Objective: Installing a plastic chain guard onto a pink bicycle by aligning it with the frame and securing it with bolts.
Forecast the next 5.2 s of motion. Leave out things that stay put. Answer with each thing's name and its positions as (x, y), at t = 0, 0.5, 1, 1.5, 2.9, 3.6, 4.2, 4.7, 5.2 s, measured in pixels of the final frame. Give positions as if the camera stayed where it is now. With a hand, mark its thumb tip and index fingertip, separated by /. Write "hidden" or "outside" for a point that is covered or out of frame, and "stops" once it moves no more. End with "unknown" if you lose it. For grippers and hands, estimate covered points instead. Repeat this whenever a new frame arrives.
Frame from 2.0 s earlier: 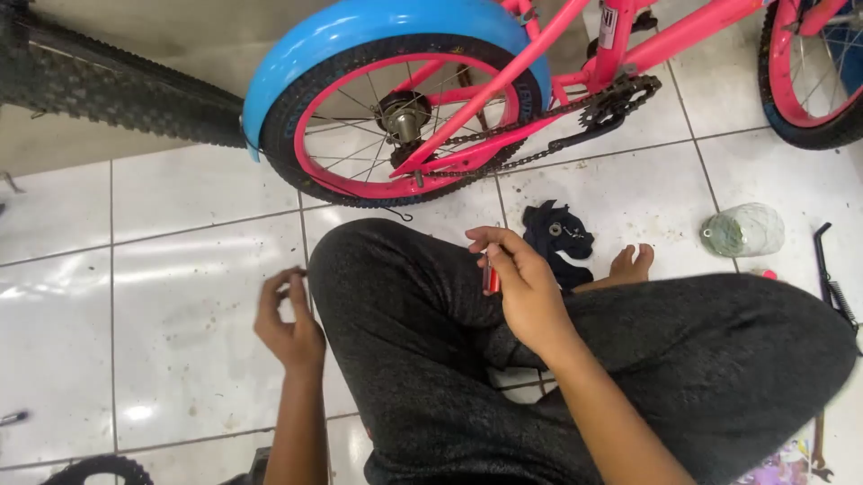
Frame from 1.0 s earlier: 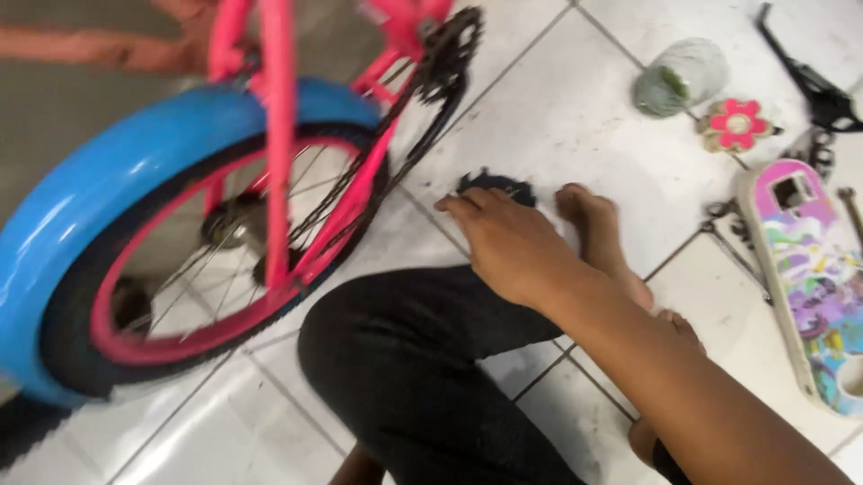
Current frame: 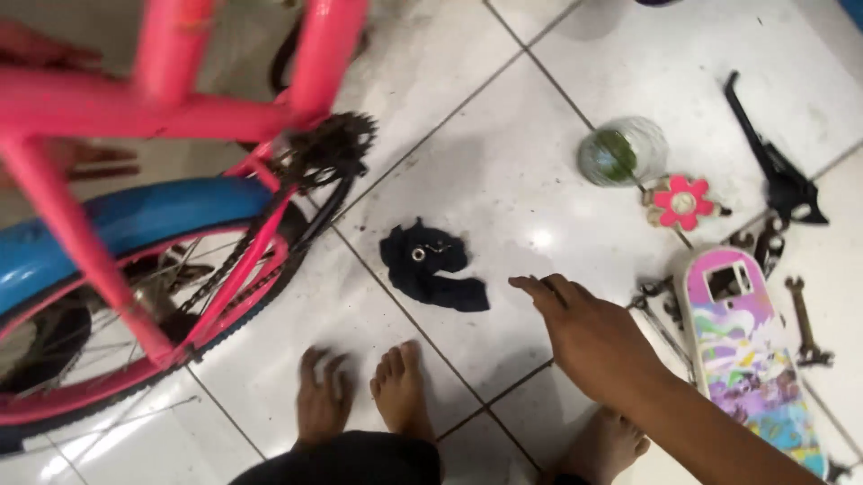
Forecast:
white plastic chain guard with colorful cartoon print: (746, 366) (746, 366) (739, 419) (724, 407) (268, 332) (257, 296) (255, 298) (256, 306) (235, 337)
left hand: (344, 376)/(339, 355) (592, 367)/(602, 365) (702, 321)/(697, 275) (675, 312)/(673, 282) outside/(26, 484) (82, 451)/(41, 443) (82, 448)/(45, 438) (109, 433)/(65, 426) (85, 451)/(40, 443)
right hand: (562, 327)/(520, 278) (722, 422)/(713, 376) (718, 432)/(737, 404) (697, 439)/(748, 382) (353, 298)/(369, 262) (312, 269)/(329, 238) (308, 266)/(325, 238) (303, 278)/(345, 236) (332, 283)/(352, 245)

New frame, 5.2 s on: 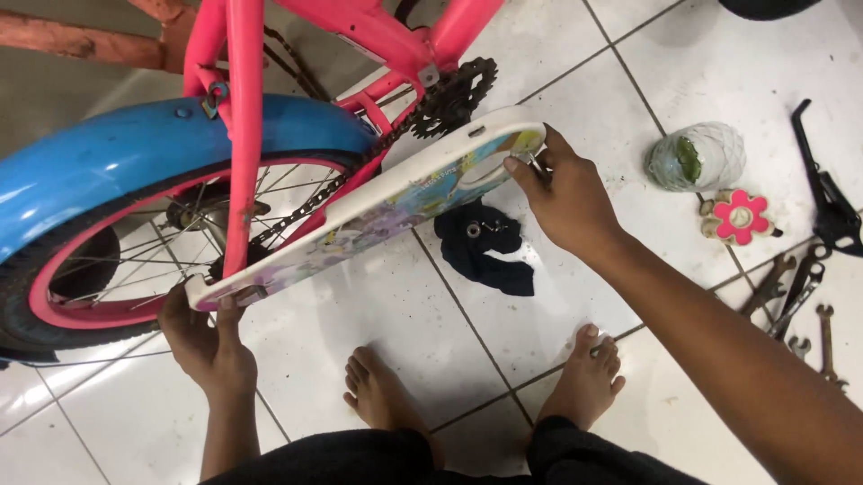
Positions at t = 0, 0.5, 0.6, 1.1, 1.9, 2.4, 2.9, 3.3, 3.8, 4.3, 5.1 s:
white plastic chain guard with colorful cartoon print: (371, 222) (371, 213) (378, 208) (369, 245) (372, 270) (388, 229) (373, 226) (383, 227) (384, 227) (329, 246) (355, 221)
small red-handled screwdriver: hidden hidden hidden hidden (487, 187) (510, 158) (485, 175) (494, 165) (486, 167) (490, 173) (495, 181)
left hand: (227, 303)/(188, 287) (217, 300)/(176, 285) (221, 300)/(175, 285) (224, 338)/(190, 327) (304, 373)/(290, 344) (355, 279)/(307, 280) (334, 276)/(293, 267) (331, 281)/(314, 257) (343, 303)/(329, 286) (251, 326)/(242, 294) (272, 277)/(243, 247)
right hand: (513, 164)/(528, 135) (518, 159)/(542, 113) (520, 156)/(546, 110) (500, 182)/(520, 136) (450, 202)/(459, 167) (476, 161)/(483, 134) (442, 178)/(458, 156) (440, 171)/(461, 153) (445, 167)/(445, 137) (447, 173)/(439, 141) (451, 188)/(470, 132)

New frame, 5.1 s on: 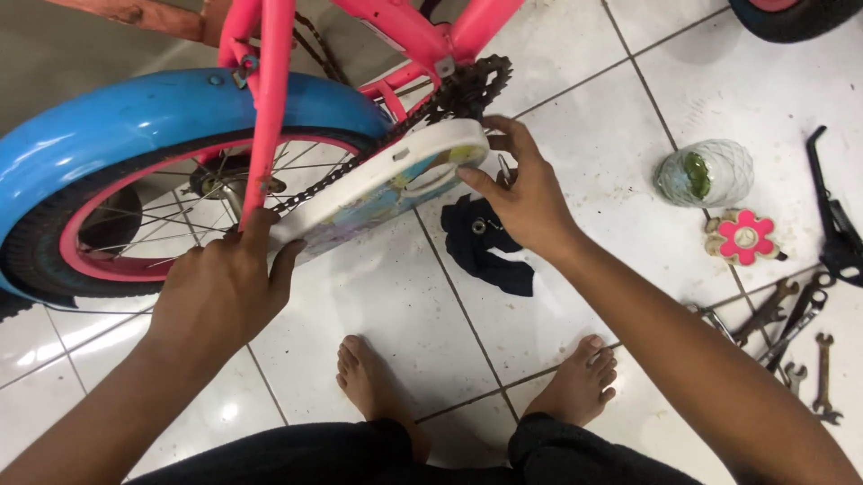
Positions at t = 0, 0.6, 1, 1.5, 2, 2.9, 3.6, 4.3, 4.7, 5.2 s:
white plastic chain guard with colorful cartoon print: (367, 199) (369, 192) (382, 183) (393, 180) (395, 173) (361, 234) (360, 225) (364, 245) (364, 244) (370, 234)
small red-handled screwdriver: (507, 172) (506, 167) (505, 163) (505, 158) (494, 167) (472, 185) (471, 167) (469, 151) hidden hidden
dark metal bicycle chain: (348, 166) (348, 166) (348, 166) (348, 166) (348, 166) (348, 166) (348, 166) (348, 166) (348, 166) (381, 135)
left hand: (282, 247)/(257, 214) (289, 235)/(260, 214) (307, 244)/(289, 240) (335, 231)/(300, 213) (331, 233)/(302, 227) (307, 285)/(295, 271) (304, 284)/(289, 271) (306, 307)/(299, 287) (307, 306)/(301, 284) (317, 295)/(305, 276)
right hand: (463, 175)/(486, 122) (455, 169)/(477, 135) (453, 157)/(486, 128) (462, 150)/(484, 128) (455, 150)/(474, 133) (453, 98)/(436, 159) (449, 121)/(432, 152) (433, 135)/(445, 169) (488, 106)/(502, 98) (446, 106)/(466, 87)

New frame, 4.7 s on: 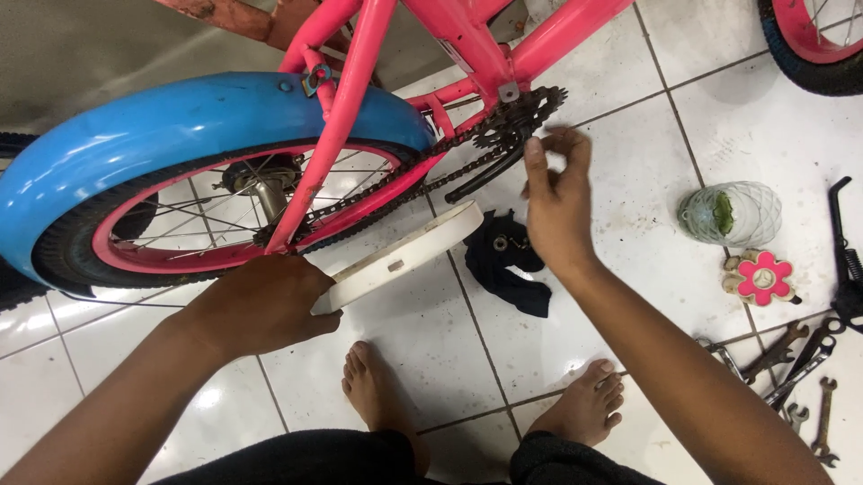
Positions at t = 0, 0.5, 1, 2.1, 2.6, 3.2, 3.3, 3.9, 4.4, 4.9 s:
white plastic chain guard with colorful cartoon print: (391, 261) (399, 252) (386, 278) (373, 282) (397, 267) (447, 254) (461, 245) (487, 211) (470, 183) (447, 198)
dark metal bicycle chain: (411, 163) (433, 162) (387, 213) (359, 220) (359, 220) (359, 220) (359, 220) (359, 220) hidden hidden
black crank arm with toothed chainring: (516, 127) (519, 123) (519, 123) (509, 128) (513, 134) (506, 136) (504, 131) (509, 131) (509, 153) (509, 153)
left hand: (331, 322)/(324, 298) (343, 312)/(329, 290) (332, 329)/(318, 304) (355, 320)/(334, 305) (390, 307)/(351, 289) (436, 283)/(410, 267) (455, 274)/(434, 255) (501, 235)/(472, 205) (448, 222)/(421, 185) (449, 212)/(432, 167)
right hand: (537, 140)/(548, 131) (504, 141)/(524, 122) (457, 212)/(457, 203) (564, 170)/(560, 151) (562, 173)/(560, 161) (570, 183)/(554, 170) (590, 181)/(559, 188) (597, 163)/(567, 154) (571, 139)/(580, 106) (563, 147)/(577, 110)

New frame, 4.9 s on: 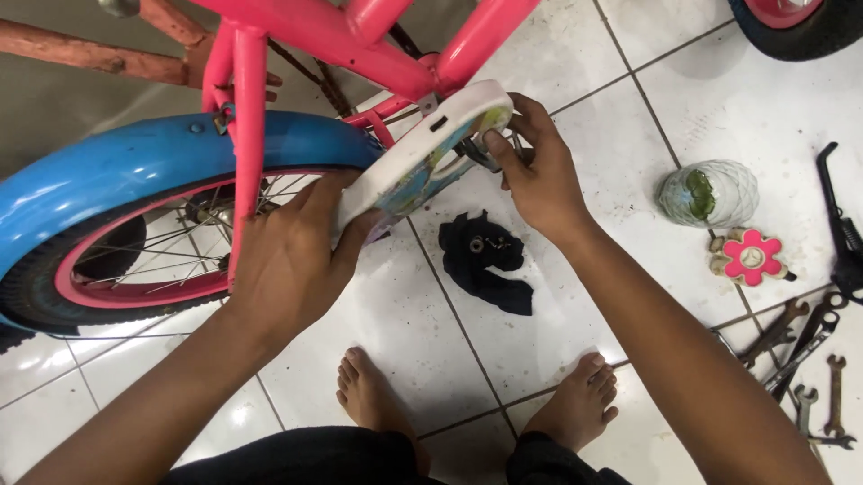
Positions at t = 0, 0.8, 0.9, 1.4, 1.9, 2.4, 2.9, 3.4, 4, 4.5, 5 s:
white plastic chain guard with colorful cartoon print: (371, 202) (357, 200) (359, 197) (363, 190) (347, 196) (346, 185) (353, 179) (332, 188) (325, 187) (286, 228) (297, 203)
small red-handled screwdriver: (519, 145) (522, 137) (522, 134) (522, 125) hidden hidden hidden hidden hidden hidden hidden
left hand: (366, 218)/(346, 173) (355, 212)/(335, 177) (353, 209)/(334, 177) (349, 202)/(337, 149) (332, 210)/(313, 158) (323, 211)/(357, 136) (319, 206)/(369, 129) (317, 203)/(369, 129) (316, 192)/(353, 113) (372, 158)/(362, 116) (374, 156)/(367, 137)
right hand: (491, 139)/(505, 98) (490, 138)/(503, 87) (489, 135)/(503, 83) (486, 134)/(499, 82) (466, 140)/(483, 87) (451, 136)/(471, 91) (403, 142)/(414, 81) (413, 130)/(413, 94) (406, 131)/(415, 70) (408, 126)/(411, 85) (407, 105)/(415, 85)

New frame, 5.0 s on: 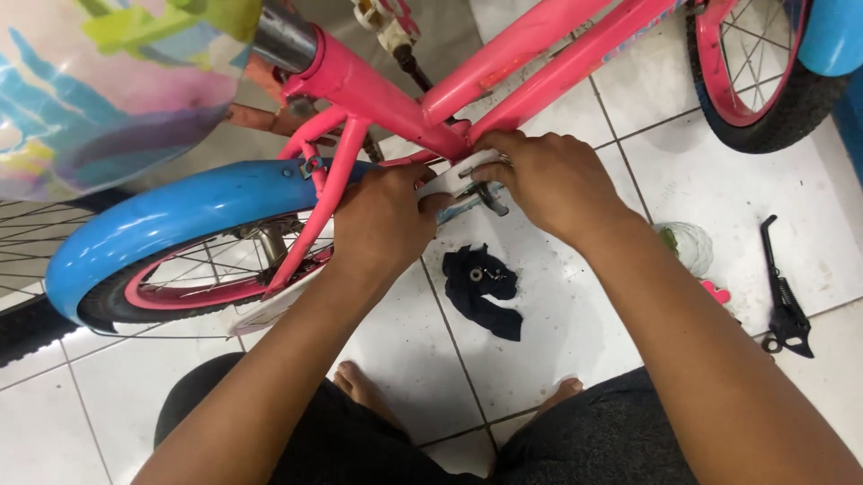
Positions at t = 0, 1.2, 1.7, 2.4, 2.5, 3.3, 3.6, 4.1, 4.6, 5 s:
white plastic chain guard with colorful cartoon print: (371, 236) (364, 234) (366, 235) (361, 249) (358, 248) (377, 239) stops
left hand: (440, 202)/(431, 184) (456, 185)/(441, 155) (457, 192)/(437, 164) (459, 190)/(442, 158) (451, 193)/(432, 158) (389, 340)/(398, 296) (303, 343)/(281, 346) (268, 328)/(262, 310) (265, 319)/(251, 299) (263, 314)/(249, 301)
right hand: (482, 170)/(484, 152) (485, 157)/(482, 141) (492, 157)/(496, 139) (497, 166)/(501, 144) (496, 165)/(502, 142) (483, 178)/(498, 139) (483, 180)/(504, 139) (484, 180)/(503, 138) (487, 176)/(501, 133) (500, 169)/(510, 133)

